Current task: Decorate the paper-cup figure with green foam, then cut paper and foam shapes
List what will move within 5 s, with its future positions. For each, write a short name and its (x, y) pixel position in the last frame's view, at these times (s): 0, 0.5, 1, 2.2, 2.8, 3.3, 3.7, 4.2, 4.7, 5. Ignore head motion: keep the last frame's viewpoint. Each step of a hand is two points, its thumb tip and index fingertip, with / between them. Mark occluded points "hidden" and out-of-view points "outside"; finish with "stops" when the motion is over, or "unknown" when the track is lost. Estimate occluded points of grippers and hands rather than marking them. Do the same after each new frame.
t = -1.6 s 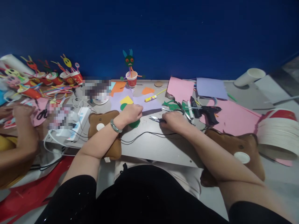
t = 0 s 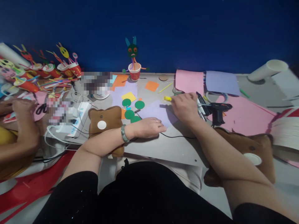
small lavender paper sheet: (161, 118) (166, 122) (160, 121) (160, 121) (160, 121) (160, 121) (160, 121) (160, 119) (172, 107) (184, 95)
yellow glue stick: (169, 98) (167, 102) (150, 98) stops
left hand: (158, 130)/(160, 132) (157, 137)/(157, 140) (153, 133)/(154, 135) (158, 114)/(155, 115) (137, 99)/(136, 97) (134, 99)/(136, 99) (124, 99)/(128, 96) (154, 113)/(150, 108) (150, 111)/(150, 109) (148, 141)/(154, 141)
right hand: (172, 101)/(170, 101) (172, 102)/(168, 100) (175, 107)/(174, 105) (158, 116)/(162, 115) (164, 116)/(165, 119) (165, 116)/(164, 117) (163, 126)/(161, 120) (165, 120)/(162, 120) unknown

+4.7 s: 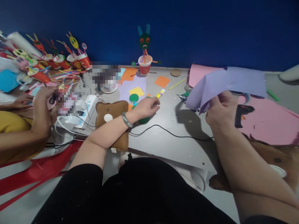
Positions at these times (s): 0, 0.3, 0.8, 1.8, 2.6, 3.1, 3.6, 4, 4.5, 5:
small lavender paper sheet: (185, 105) (202, 93) (165, 120) (172, 123) stops
yellow glue stick: (161, 93) (161, 93) (161, 93) (161, 93) (161, 93) (161, 93) (161, 96) (158, 99) (161, 92) (159, 87)
left hand: (158, 108)/(159, 107) (155, 139)/(161, 140) (157, 147)/(166, 145) (153, 131)/(165, 121) (154, 132)/(161, 124) (158, 106)/(159, 101) (156, 102)/(156, 104) (153, 101)/(153, 100) (156, 96)/(156, 92) (160, 94)/(161, 90)

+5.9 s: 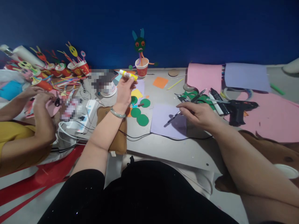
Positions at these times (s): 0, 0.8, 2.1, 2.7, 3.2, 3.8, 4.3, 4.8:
yellow glue stick: (128, 75) (143, 83) (153, 97) stops
black and clear pen: (183, 110) (184, 120) (178, 121) (177, 121) (177, 121) (177, 122) (204, 86) (207, 71)
small pink paper sheet: (204, 77) (204, 77) (204, 77) (204, 77) (204, 77) (204, 77) (204, 77) (198, 71)
left hand: (134, 76)/(132, 77) (149, 88)/(147, 81) (135, 83)/(136, 75) (117, 110)/(119, 101) (122, 110)/(125, 104) (133, 100)/(133, 95) (151, 104)/(152, 89) (152, 102)/(152, 95)
right hand: (181, 109)/(176, 109) (178, 119)/(176, 120) (181, 125)/(176, 125) (182, 124)/(176, 124) (178, 125)/(176, 124) (178, 125)/(176, 126) (188, 94)/(191, 91) (207, 71)/(208, 68)

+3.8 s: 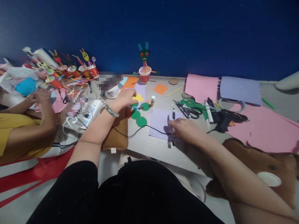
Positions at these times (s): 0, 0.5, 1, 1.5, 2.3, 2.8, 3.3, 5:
black and clear pen: (173, 126) (199, 95) (203, 82) (219, 86) (245, 92) (296, 87) outside (268, 106)
small pink paper sheet: (202, 88) (202, 88) (196, 81) (211, 81) (237, 81) (253, 68) outside (233, 89)
lavender paper sheet: (241, 90) (241, 90) (241, 90) (241, 90) (256, 83) (267, 78) outside hidden
thin white tape ring: (232, 106) (232, 106) hidden hidden hidden (262, 92) (298, 78) hidden
left hand: (135, 103)/(135, 98) (151, 107)/(152, 94) (152, 106)/(152, 100) (153, 106)/(152, 103) (153, 105)/(151, 103) (152, 103)/(151, 102) stops
right hand: (174, 129)/(172, 130) (185, 101)/(188, 99) (204, 82)/(204, 80) unknown

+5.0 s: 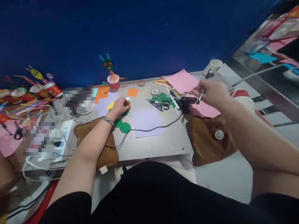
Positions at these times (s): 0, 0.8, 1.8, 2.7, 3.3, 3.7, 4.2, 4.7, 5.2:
black and clear pen: (203, 89) (241, 117) (175, 111) (148, 118) stops
stack of paper bowls: (241, 97) (241, 105) (226, 97) stops
left hand: (129, 106)/(128, 106) (130, 106)/(128, 105) (116, 97)/(119, 93) (130, 103)/(129, 103) (130, 102)/(128, 101) (130, 106)/(129, 102) (131, 109)/(130, 107) (129, 113)/(129, 104) (124, 122)/(127, 116)
right hand: (191, 91)/(197, 91) (227, 114)/(246, 115) (170, 114)/(171, 110) (144, 119)/(143, 118) (144, 120)/(142, 117) (144, 120)/(142, 117) (144, 119)/(143, 119) (144, 120)/(143, 117) (146, 124)/(143, 119)

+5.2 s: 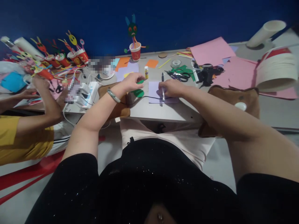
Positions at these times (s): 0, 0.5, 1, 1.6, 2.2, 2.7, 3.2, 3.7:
black and clear pen: (163, 87) (173, 89) (202, 94) (204, 102) (197, 107) (204, 109) (196, 106) (196, 107)
left hand: (140, 86)/(144, 81) (157, 116)/(160, 115) (162, 124)/(164, 125) (164, 124)/(165, 123) (164, 124)/(165, 124) (165, 124)/(165, 124) (164, 124)/(165, 124) (169, 125)/(167, 122)
right hand: (161, 93)/(159, 89) (168, 96)/(166, 91) (192, 103)/(186, 99) (197, 110)/(191, 106) (192, 113)/(184, 109) (195, 114)/(188, 110) (190, 112)/(183, 109) (198, 113)/(183, 104)

